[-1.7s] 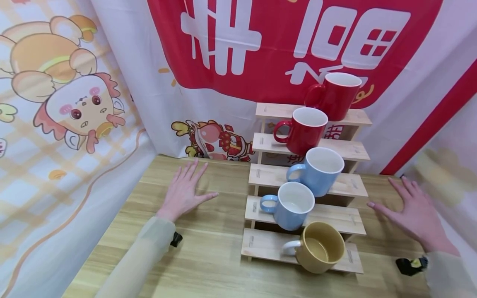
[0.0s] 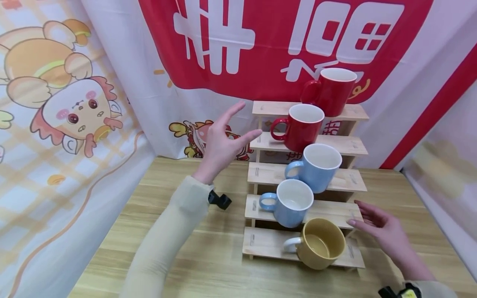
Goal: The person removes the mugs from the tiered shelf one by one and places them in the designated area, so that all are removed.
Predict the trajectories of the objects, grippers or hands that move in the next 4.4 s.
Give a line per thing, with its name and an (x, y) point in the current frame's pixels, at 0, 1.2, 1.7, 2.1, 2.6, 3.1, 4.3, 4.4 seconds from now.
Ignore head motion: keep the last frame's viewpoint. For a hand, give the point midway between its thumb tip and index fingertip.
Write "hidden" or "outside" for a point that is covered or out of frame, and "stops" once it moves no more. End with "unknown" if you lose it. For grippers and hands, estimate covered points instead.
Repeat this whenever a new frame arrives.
red mug with white interior: (333, 92) (333, 92) (334, 92) (336, 91) (326, 72) (281, 64) (191, 109) (186, 113)
left hand: (248, 116) (310, 83) (312, 83) (312, 82) (301, 66) (256, 62) (169, 111) (165, 115)

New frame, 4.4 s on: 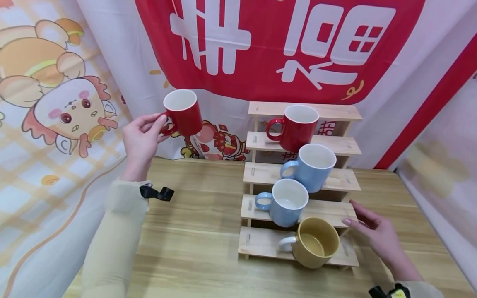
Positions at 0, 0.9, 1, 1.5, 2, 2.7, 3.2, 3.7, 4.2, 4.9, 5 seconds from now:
red mug with white interior: (183, 113) (168, 159) (167, 162) (165, 169) stops
left hand: (162, 115) (155, 166) (154, 169) (154, 175) (153, 176) (165, 152) (198, 142) (221, 146) (229, 140) (266, 127) (270, 124)

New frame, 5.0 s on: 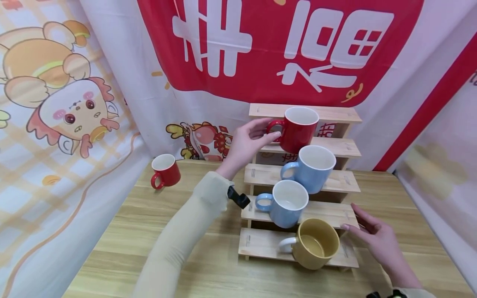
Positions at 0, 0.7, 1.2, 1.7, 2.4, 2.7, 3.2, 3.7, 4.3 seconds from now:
red mug with white interior: (299, 130) (299, 130) (298, 130) (298, 129) (282, 124) (262, 124) (235, 126) (210, 127) (199, 138)
left hand: (271, 126) (276, 122) (278, 122) (276, 122) (257, 118) (239, 121) (212, 126) (188, 130) (179, 141)

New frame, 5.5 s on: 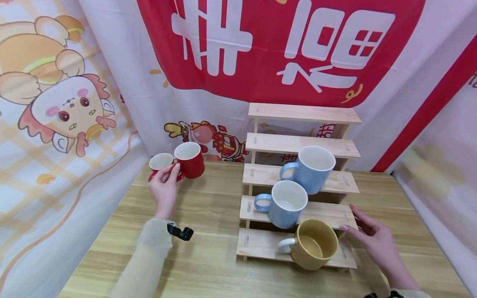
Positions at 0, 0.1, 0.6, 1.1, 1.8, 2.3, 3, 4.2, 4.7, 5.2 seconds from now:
red mug with white interior: (190, 160) (190, 162) (189, 170) (186, 174) stops
left hand: (174, 164) (175, 166) (175, 174) (173, 177) (171, 178) (170, 177) (193, 150) (286, 169) (290, 165) (290, 165)

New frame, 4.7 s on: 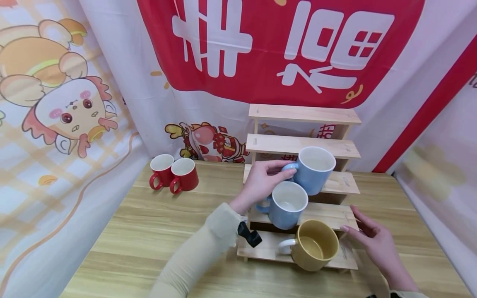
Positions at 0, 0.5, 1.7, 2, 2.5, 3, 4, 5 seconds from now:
light blue mug: (314, 171) (314, 170) (303, 153) (290, 153) (266, 154) (243, 156) (213, 171) (210, 178)
left hand: (290, 166) (291, 166) (278, 154) (267, 152) (242, 157) (219, 161) (197, 178) (197, 182)

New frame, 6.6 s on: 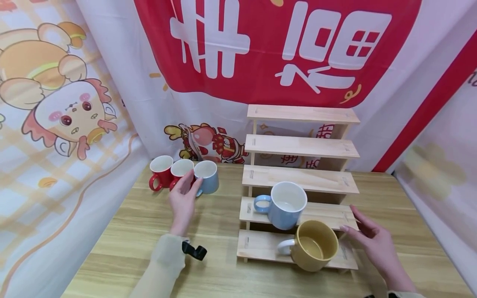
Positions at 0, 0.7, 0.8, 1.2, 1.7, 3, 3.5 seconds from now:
left hand: (193, 173) (232, 180) (236, 182) (238, 184) (244, 187) (264, 196) (264, 197)

